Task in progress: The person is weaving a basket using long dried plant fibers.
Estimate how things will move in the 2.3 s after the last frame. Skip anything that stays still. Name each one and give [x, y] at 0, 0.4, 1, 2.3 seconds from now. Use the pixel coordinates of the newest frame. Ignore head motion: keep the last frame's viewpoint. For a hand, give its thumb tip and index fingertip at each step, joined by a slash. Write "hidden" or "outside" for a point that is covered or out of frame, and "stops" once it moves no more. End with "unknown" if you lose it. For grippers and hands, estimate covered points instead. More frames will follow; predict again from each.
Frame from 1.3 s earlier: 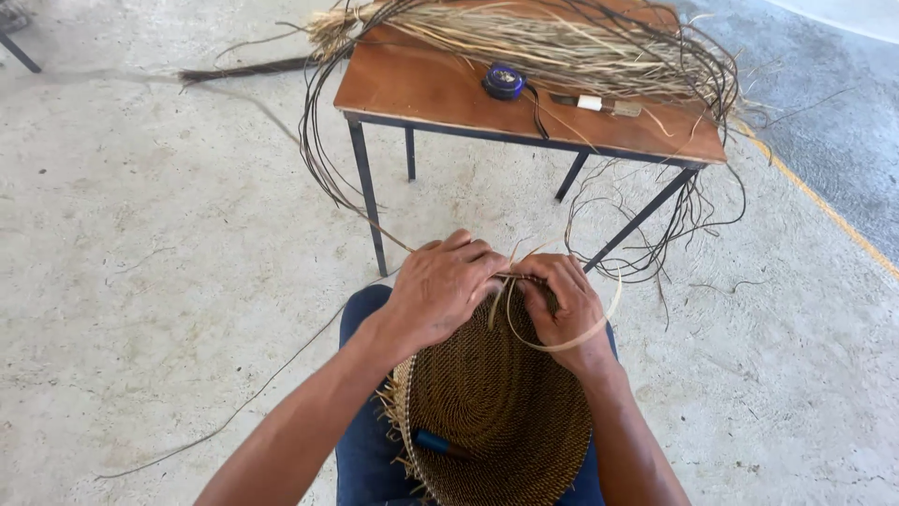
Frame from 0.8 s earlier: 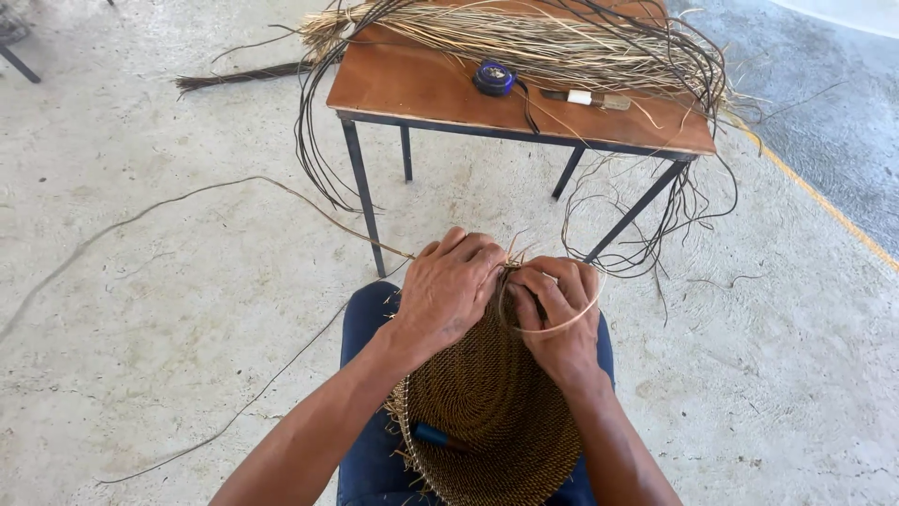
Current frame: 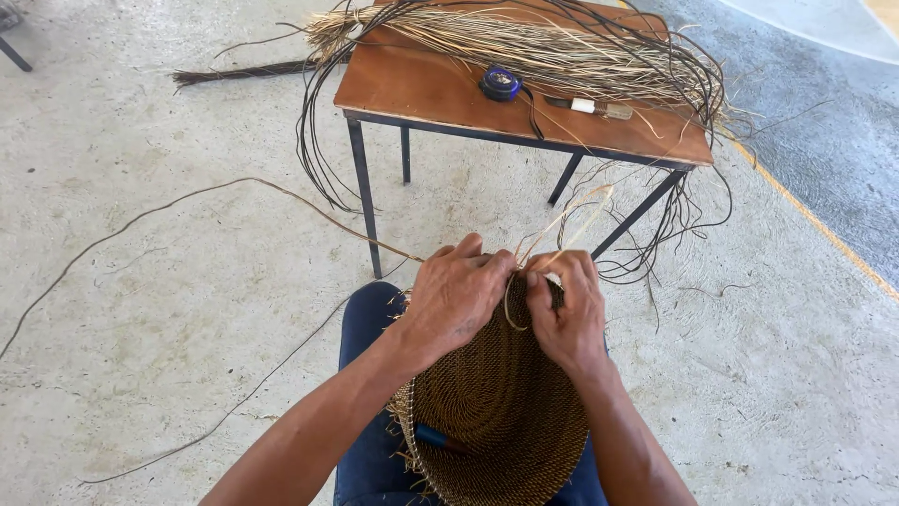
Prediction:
pale weaving fiber strand: [590, 201] [530, 201] [513, 226] [586, 403]
long brown rim fiber: [204, 188] [198, 161] [199, 186] [207, 173]
left hand: [506, 275]/[503, 266] [507, 279]/[524, 264] [497, 270]/[515, 253] [510, 280]/[519, 259]
right hand: [534, 271]/[534, 268] [523, 244]/[528, 247] [522, 290]/[516, 286] [566, 259]/[567, 249]

